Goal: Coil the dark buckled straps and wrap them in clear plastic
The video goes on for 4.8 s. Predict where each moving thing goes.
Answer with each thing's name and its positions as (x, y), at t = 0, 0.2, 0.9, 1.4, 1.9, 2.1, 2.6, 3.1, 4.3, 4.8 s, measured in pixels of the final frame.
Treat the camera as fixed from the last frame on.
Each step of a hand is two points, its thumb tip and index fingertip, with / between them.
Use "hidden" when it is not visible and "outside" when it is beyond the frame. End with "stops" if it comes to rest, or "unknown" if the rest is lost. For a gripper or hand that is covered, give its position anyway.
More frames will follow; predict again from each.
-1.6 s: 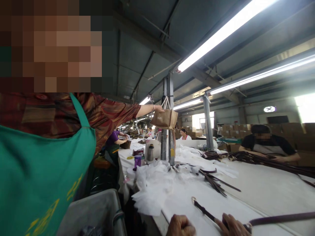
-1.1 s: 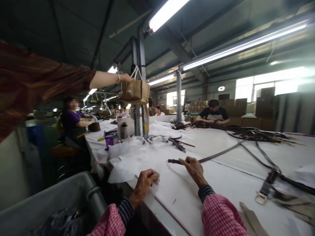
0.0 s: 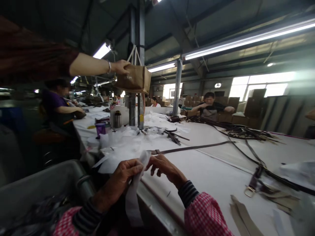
dark strap with metal clasps: (172, 151) (170, 150) (171, 134) (168, 139) (167, 138) (165, 139) (165, 145) (161, 150) hidden hidden
clear plastic sleeve: (135, 187) (142, 189) (144, 185) (147, 195) (149, 191) (148, 189) (148, 187) (145, 192) hidden hidden
left hand: (144, 165)/(142, 172) (151, 172)/(148, 179) (144, 185)/(142, 194) (149, 194)/(149, 200) (151, 190)/(151, 194) (151, 187)/(151, 192) (149, 182)/(155, 182) (150, 185)/(154, 191) unknown
right hand: (148, 154)/(146, 169) (147, 151)/(143, 161) (164, 136)/(166, 136) (167, 131)/(162, 138) (167, 129)/(162, 136) (165, 129)/(160, 137) (167, 134)/(164, 140) (161, 138)/(158, 146) unknown

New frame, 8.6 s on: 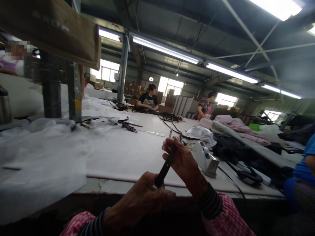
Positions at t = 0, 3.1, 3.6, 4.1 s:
dark strap with metal clasps: (169, 161) (165, 129) (161, 119) (151, 133)
clear plastic sleeve: (157, 188) hidden (153, 121) (134, 166)
right hand: (174, 138)/(166, 143) (191, 81)/(165, 96) unknown

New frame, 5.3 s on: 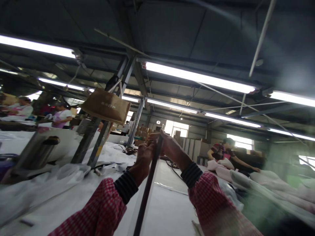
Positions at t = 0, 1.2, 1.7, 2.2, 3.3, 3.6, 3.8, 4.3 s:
dark strap with metal clasps: (150, 177) (159, 210) outside (172, 202) outside outside (159, 212) (149, 223)
clear plastic sleeve: (148, 187) (164, 216) outside (177, 201) outside outside (160, 222) (149, 226)
left hand: (162, 139)/(161, 145) (152, 204)/(148, 221) unknown
right hand: (160, 128)/(151, 137) (162, 201)/(166, 210) outside (184, 203)/(180, 208) outside outside (164, 216)/(152, 225) outside

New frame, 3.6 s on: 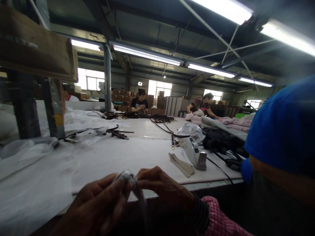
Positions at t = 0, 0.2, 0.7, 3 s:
dark strap with metal clasps: (128, 180) (124, 163) (122, 169) hidden
clear plastic sleeve: (129, 182) (126, 170) (122, 171) hidden
right hand: (139, 182)/(136, 191) (131, 164)/(120, 172) (131, 189)/(128, 202) unknown

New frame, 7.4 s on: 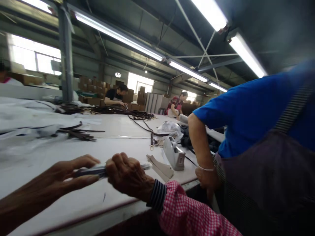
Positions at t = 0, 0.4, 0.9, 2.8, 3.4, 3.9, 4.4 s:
dark strap with metal clasps: (98, 172) (99, 195) (103, 186) (103, 179) (103, 169) (94, 170) hidden
clear plastic sleeve: (98, 172) (99, 197) (103, 188) (102, 180) (103, 169) (94, 170) hidden
left hand: (96, 175)/(101, 169) (88, 211)/(96, 203) (104, 191)/(103, 191) (107, 188)/(105, 191) (102, 172)/(97, 178) (89, 164)/(96, 164) unknown
right hand: (110, 172)/(108, 170) (115, 193)/(104, 185) (110, 193)/(105, 186) (108, 188)/(111, 179) (154, 153)/(155, 152) (157, 154)/(159, 150) (132, 145)/(134, 144)

